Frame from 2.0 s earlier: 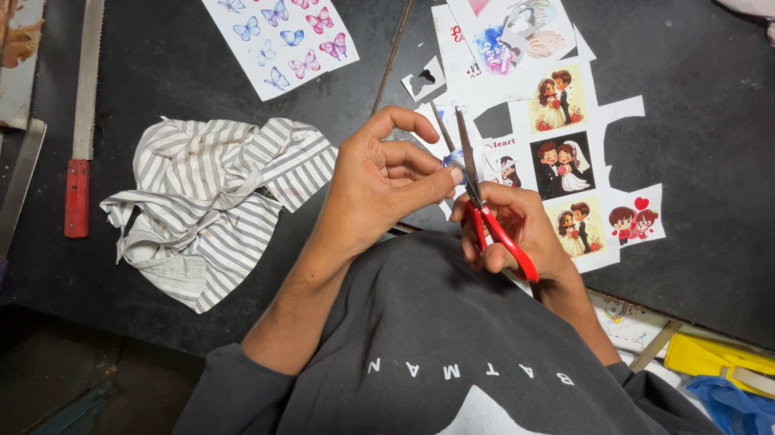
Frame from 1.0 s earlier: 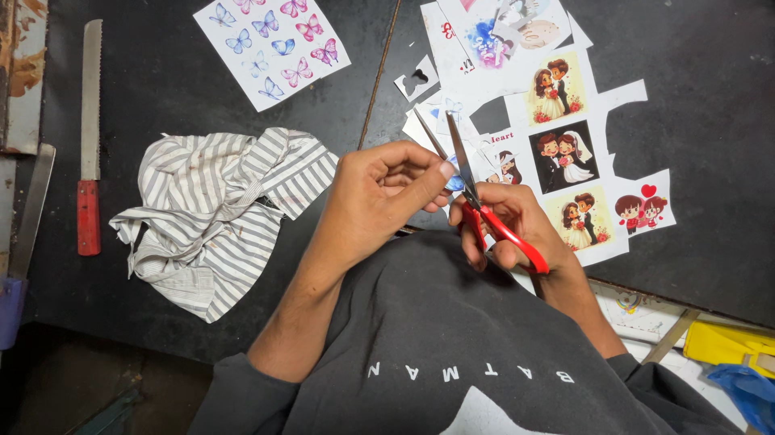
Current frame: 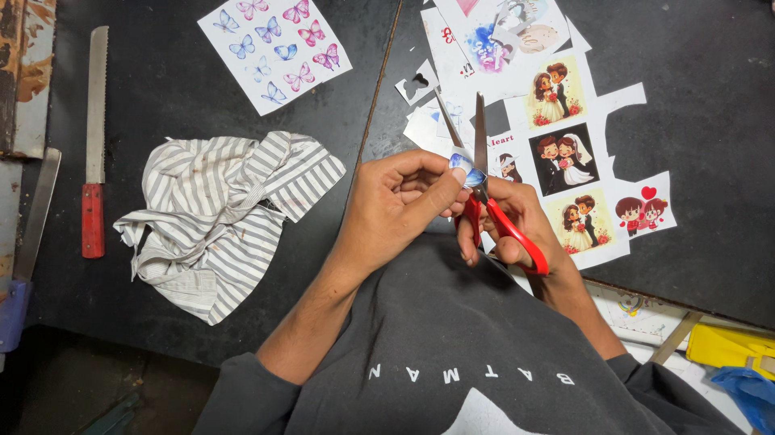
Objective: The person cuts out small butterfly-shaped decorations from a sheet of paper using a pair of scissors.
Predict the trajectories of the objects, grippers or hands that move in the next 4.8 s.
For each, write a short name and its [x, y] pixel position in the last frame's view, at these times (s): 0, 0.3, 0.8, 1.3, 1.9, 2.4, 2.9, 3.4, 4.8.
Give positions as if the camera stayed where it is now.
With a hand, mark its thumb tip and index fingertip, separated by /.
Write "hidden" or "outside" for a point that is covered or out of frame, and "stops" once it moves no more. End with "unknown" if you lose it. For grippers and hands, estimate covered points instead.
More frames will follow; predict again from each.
red-handled scissors: [481, 193] [480, 192] [478, 193] [469, 198] [463, 205] [460, 207] [459, 205] [462, 197] [457, 201]
dark blue butterfly cutout: [466, 170] [468, 169] [463, 173] [452, 182] [442, 189] [437, 190] [433, 188] [439, 183] [436, 191]
left hand: [457, 178]/[463, 175] [457, 177]/[463, 174] [454, 178]/[458, 177] [444, 187]/[442, 188] [435, 194]/[432, 192] [426, 196]/[426, 192] [425, 193]/[423, 187] [432, 174]/[437, 172] [433, 178]/[436, 175]
right hand: [515, 251]/[453, 202] [506, 253]/[451, 205] [502, 256]/[456, 210] [494, 263]/[456, 222] [488, 270]/[455, 228] [480, 272]/[455, 230] [479, 269]/[454, 229] [479, 263]/[455, 222] [479, 260]/[447, 227]

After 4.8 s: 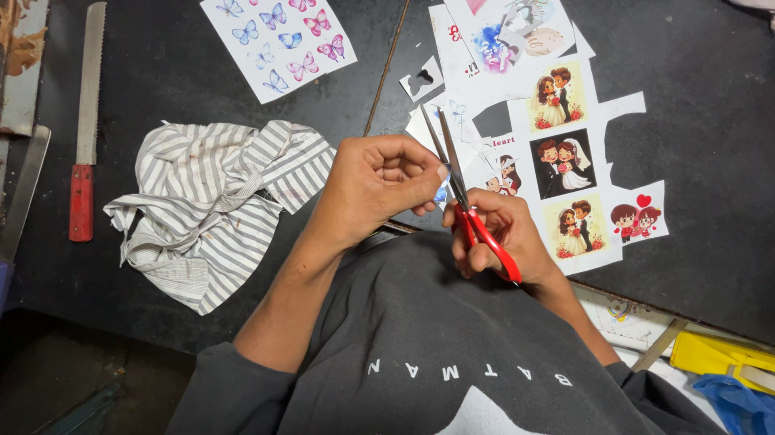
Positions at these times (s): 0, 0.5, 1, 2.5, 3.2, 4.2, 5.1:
red-handled scissors: [461, 199] [474, 195] [470, 197] [462, 219] [499, 178] [533, 142] [597, 95]
dark blue butterfly cutout: [442, 187] [462, 183] [453, 192] [422, 217] [427, 188] [470, 174] [538, 109]
left hand: [440, 174]/[442, 172] [455, 172]/[460, 169] [449, 176]/[450, 176] [430, 200]/[429, 194] [427, 182]/[428, 178] [458, 176]/[464, 162] [481, 143]/[474, 133]
right hand: [482, 259]/[449, 225] [497, 249]/[444, 202] [495, 262]/[456, 222] [487, 286]/[459, 243] [520, 237]/[482, 204] [486, 186]/[493, 156] [551, 123]/[569, 102]

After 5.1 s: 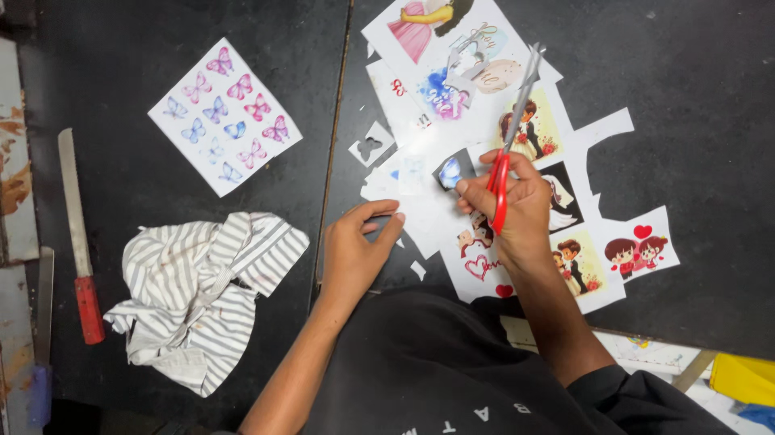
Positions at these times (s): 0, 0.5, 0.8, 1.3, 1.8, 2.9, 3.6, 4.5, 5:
red-handled scissors: [505, 151] [545, 120] [547, 140] [572, 155] [589, 9] [590, 115] [591, 114] [585, 117] [590, 109]
dark blue butterfly cutout: [451, 173] [495, 135] [491, 155] [513, 166] hidden hidden hidden hidden hidden
bunch of white paper offcuts: [469, 57] [469, 57] [469, 57] [469, 57] [469, 57] [469, 57] [309, 90] [321, 98] [321, 98]
left hand: [400, 216]/[396, 204] [391, 202]/[388, 196] [398, 195]/[397, 191] [392, 186]/[391, 182] [387, 187]/[386, 181] [476, 94]/[435, 44] [296, 71]/[317, 73] [390, 188]/[379, 166] [401, 194]/[390, 171]
right hand: [465, 185]/[481, 159] [504, 148]/[522, 127] [500, 168]/[522, 148] [521, 179]/[543, 160] [548, 15]/[555, 21] [567, 125]/[593, 117] [567, 126]/[590, 118] stops

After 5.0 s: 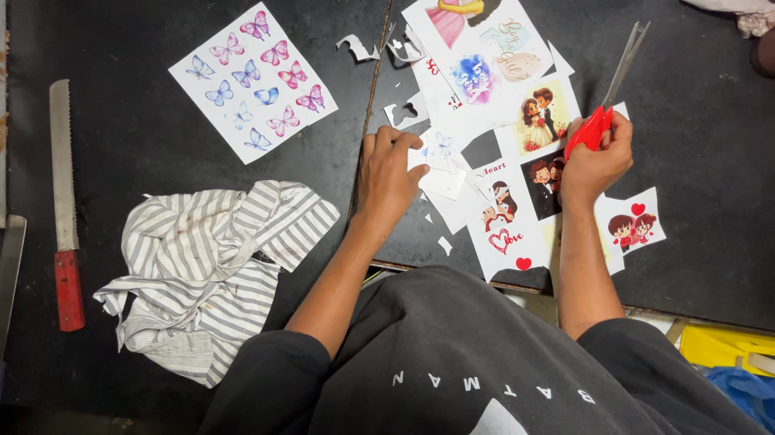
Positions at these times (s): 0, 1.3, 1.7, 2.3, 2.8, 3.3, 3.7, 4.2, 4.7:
red-handled scissors: [604, 108] [616, 109] [610, 108] [471, 213] [474, 205] [479, 205] [483, 208] stops
paper piece with pale blue butterfly: [434, 145] [430, 143] [431, 141] [425, 162] [442, 176] [448, 177] [448, 181] [446, 188] [439, 192]
blank white paper strip: [442, 181] [413, 187] [355, 195] stops
left hand: [425, 172]/[418, 148] [431, 175]/[411, 146] [428, 158]/[415, 142] [427, 176]/[428, 148] [454, 191]/[444, 150] [460, 191]/[449, 154] [459, 196]/[456, 152] [458, 202]/[457, 159] [447, 209]/[436, 162]
right hand: [581, 119]/[598, 117] [590, 120]/[606, 118] [585, 119]/[605, 116] [479, 246]/[456, 221] [468, 250]/[454, 215] [467, 247]/[462, 216] [474, 258]/[465, 217] [472, 263]/[464, 219] [481, 268]/[465, 216]

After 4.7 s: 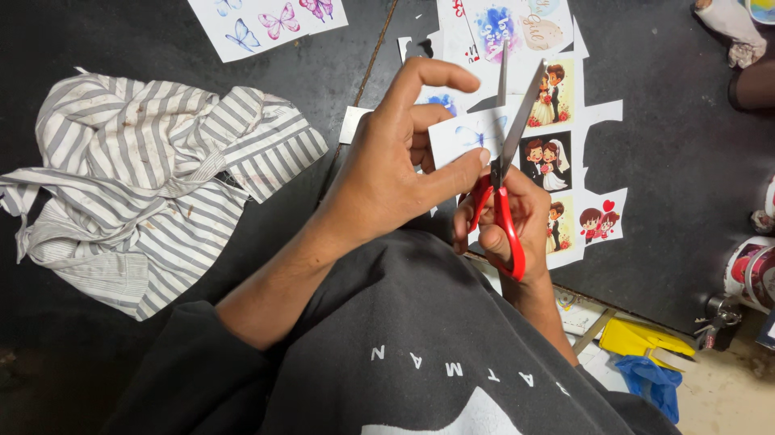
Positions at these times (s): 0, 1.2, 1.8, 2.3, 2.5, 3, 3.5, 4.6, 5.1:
red-handled scissors: [498, 175] [499, 189] [492, 190] [502, 190] [503, 191] [508, 189] [502, 176] [489, 178] [513, 170]
paper piece with pale blue butterfly: [469, 139] [471, 143] [466, 143] [478, 152] [479, 161] [489, 163] [486, 153] [466, 155] [471, 134]
left hand: [479, 160]/[482, 99] [484, 155]/[494, 117] [480, 154]/[492, 114] [491, 155]/[485, 134] [490, 158]/[474, 146] [499, 159]/[482, 148] [493, 149]/[472, 141] [479, 147]/[464, 137] [477, 141]/[479, 96]
right hand: [491, 234]/[469, 177] [502, 257]/[472, 196] [496, 258]/[468, 199] [533, 256]/[468, 184] [542, 258]/[466, 197] [540, 260]/[469, 201] [512, 234]/[460, 180] [487, 231]/[458, 193] [515, 224]/[483, 187]

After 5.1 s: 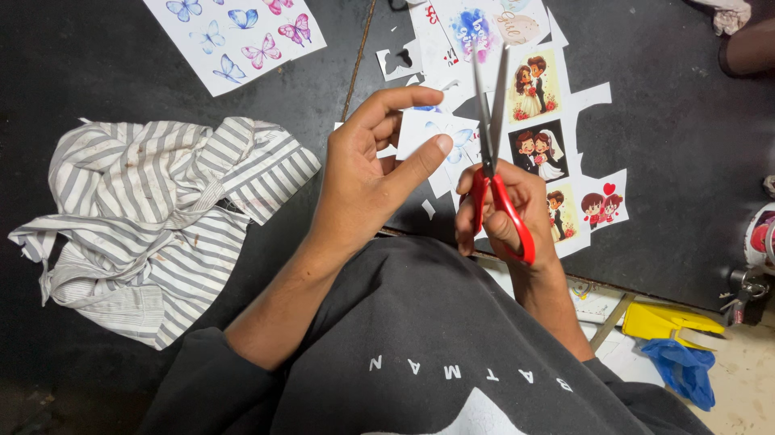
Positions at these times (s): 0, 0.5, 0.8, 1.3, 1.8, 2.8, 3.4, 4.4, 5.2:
red-handled scissors: [489, 167] [482, 171] [478, 171] [470, 177] [476, 174] [470, 183] stops
paper piece with pale blue butterfly: [438, 139] [444, 147] [441, 146] [426, 124] [433, 126] [429, 112] [436, 109] [444, 100] [451, 99]
left hand: [445, 145]/[441, 103] [454, 149]/[452, 117] [452, 148]/[449, 116] [436, 137]/[421, 84] [443, 139]/[423, 79] [435, 144]/[426, 74] [435, 136]/[419, 70] [430, 122]/[400, 57] [430, 123]/[426, 72]
right hand: [495, 218]/[466, 186] [488, 223]/[448, 184] [483, 226]/[447, 180] [467, 232]/[449, 189] [487, 230]/[450, 192] [486, 243]/[449, 195] [486, 246]/[450, 194] [477, 238]/[453, 200] [475, 240]/[452, 203]

